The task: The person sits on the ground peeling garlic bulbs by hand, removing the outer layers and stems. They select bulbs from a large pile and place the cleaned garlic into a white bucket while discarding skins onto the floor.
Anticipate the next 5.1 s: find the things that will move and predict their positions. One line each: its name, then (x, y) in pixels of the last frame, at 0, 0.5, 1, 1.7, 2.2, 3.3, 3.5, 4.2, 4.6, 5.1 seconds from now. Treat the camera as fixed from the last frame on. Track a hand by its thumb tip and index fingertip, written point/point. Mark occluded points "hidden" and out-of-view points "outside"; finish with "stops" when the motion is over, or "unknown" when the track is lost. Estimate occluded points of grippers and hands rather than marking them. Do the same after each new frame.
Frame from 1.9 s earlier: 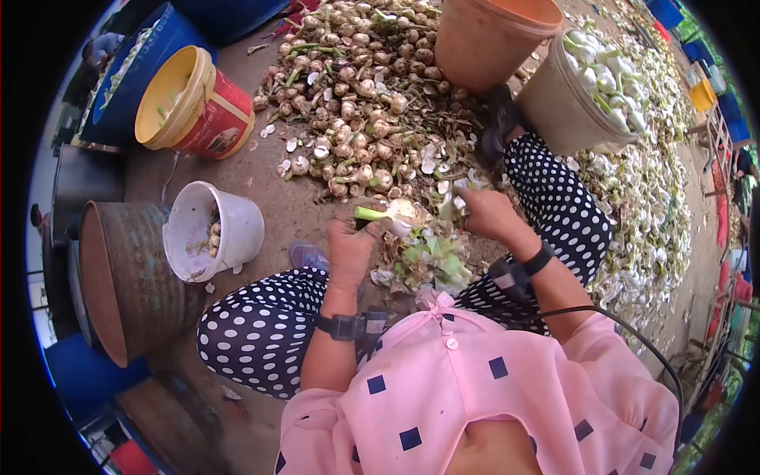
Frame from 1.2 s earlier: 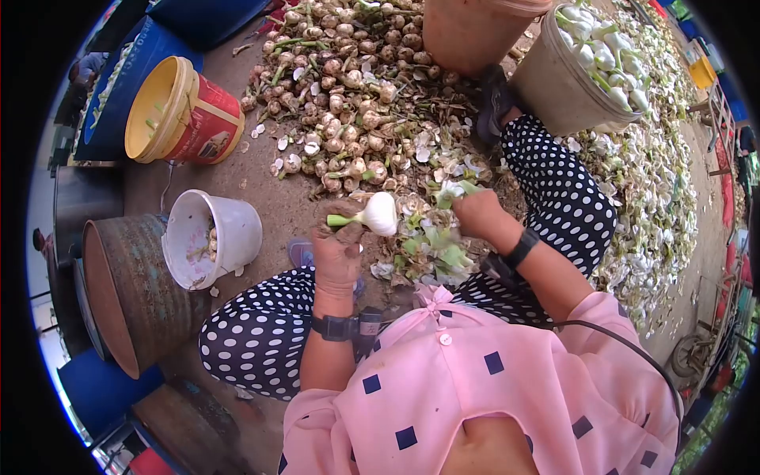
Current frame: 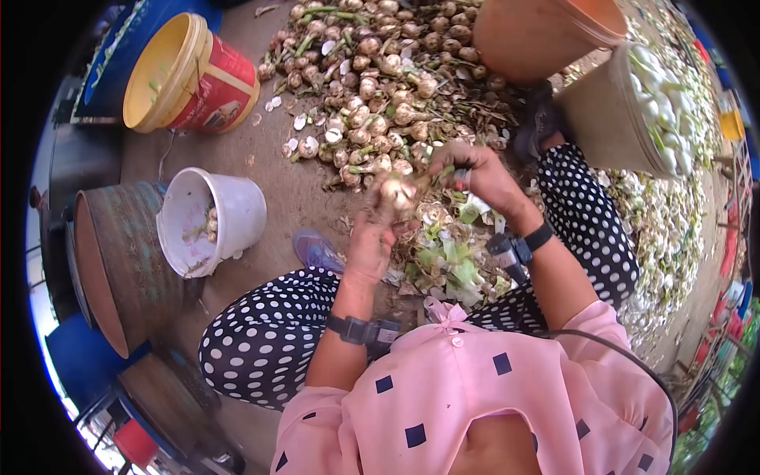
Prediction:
garlic bulb with green stem: (398, 194) (423, 263) (421, 256) (428, 237) (428, 260) (440, 247) (433, 249) (408, 191) (375, 194) (137, 48)
left hand: (390, 199)/(393, 182) (437, 271)/(433, 234) (396, 239)/(416, 216) (396, 237)/(425, 223) (414, 254)/(430, 235) (433, 259)/(427, 244) (429, 261)/(425, 248) (379, 206)/(371, 188) (349, 210)/(337, 197) (118, 119)/(142, 81)
right hand: (444, 187)/(435, 174) (438, 238)/(432, 223) (463, 233)/(453, 238) (453, 229)/(440, 213) (451, 247)/(444, 228) (465, 263)/(466, 248) (461, 268)/(462, 258) (416, 207)/(423, 190) (440, 164)/(426, 153) (468, 240)/(463, 237)

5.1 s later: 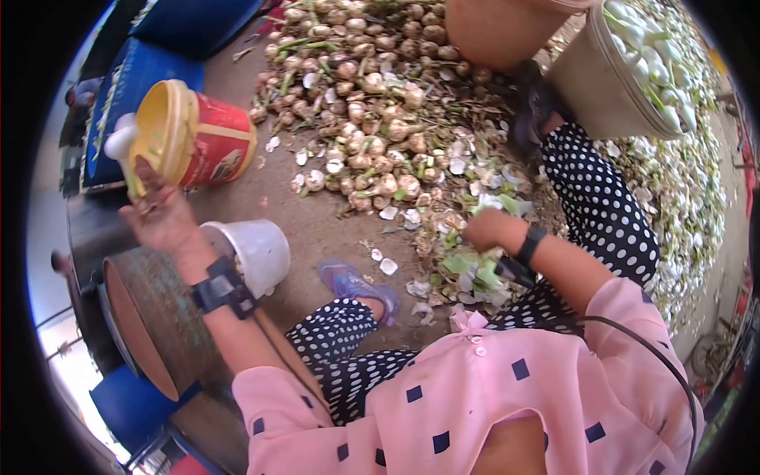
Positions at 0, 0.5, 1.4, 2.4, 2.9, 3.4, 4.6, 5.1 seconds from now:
garlic bulb with green stem: hidden hidden (437, 265) (438, 260) (458, 284) (413, 293) (400, 273) (430, 270)
left hand: (124, 208)/(135, 170) (376, 201)/(378, 194) (456, 284)/(437, 244) (441, 271)/(444, 240) (448, 313)/(434, 275) (403, 300)/(388, 268) (366, 284)/(379, 255) (412, 264)/(404, 250)
right hand: (482, 245)/(477, 243) (438, 185)/(446, 168) (466, 257)/(452, 233) (461, 260)/(446, 242) (476, 254)/(463, 242) (493, 265)/(486, 244) (524, 252)/(519, 258) (441, 283)/(412, 245)

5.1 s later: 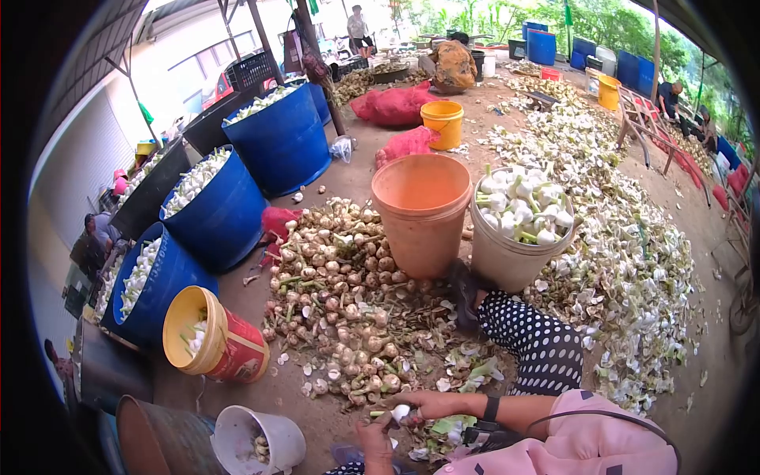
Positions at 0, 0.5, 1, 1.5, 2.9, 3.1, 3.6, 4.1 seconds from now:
garlic bulb with green stem: (400, 413) (387, 216) hidden hidden hidden hidden hidden hidden
garlic bulb with green stem: hidden hidden (376, 341) (397, 389) (404, 408) (408, 413) (413, 409) (417, 409)
left hand: (388, 412)/(382, 406) (372, 402)/(361, 395) (376, 404)/(372, 400) (397, 398)/(372, 380) (402, 419)/(390, 408) (390, 424)/(382, 413) (401, 422)/(394, 412) (405, 423)/(401, 415)
right hand: (409, 419)/(385, 400) (396, 245)/(385, 242) (388, 358)/(384, 350) (388, 369)/(390, 373) (415, 410)/(406, 401) (417, 394)/(417, 393) (445, 406)/(438, 393) (434, 402)/(435, 396)

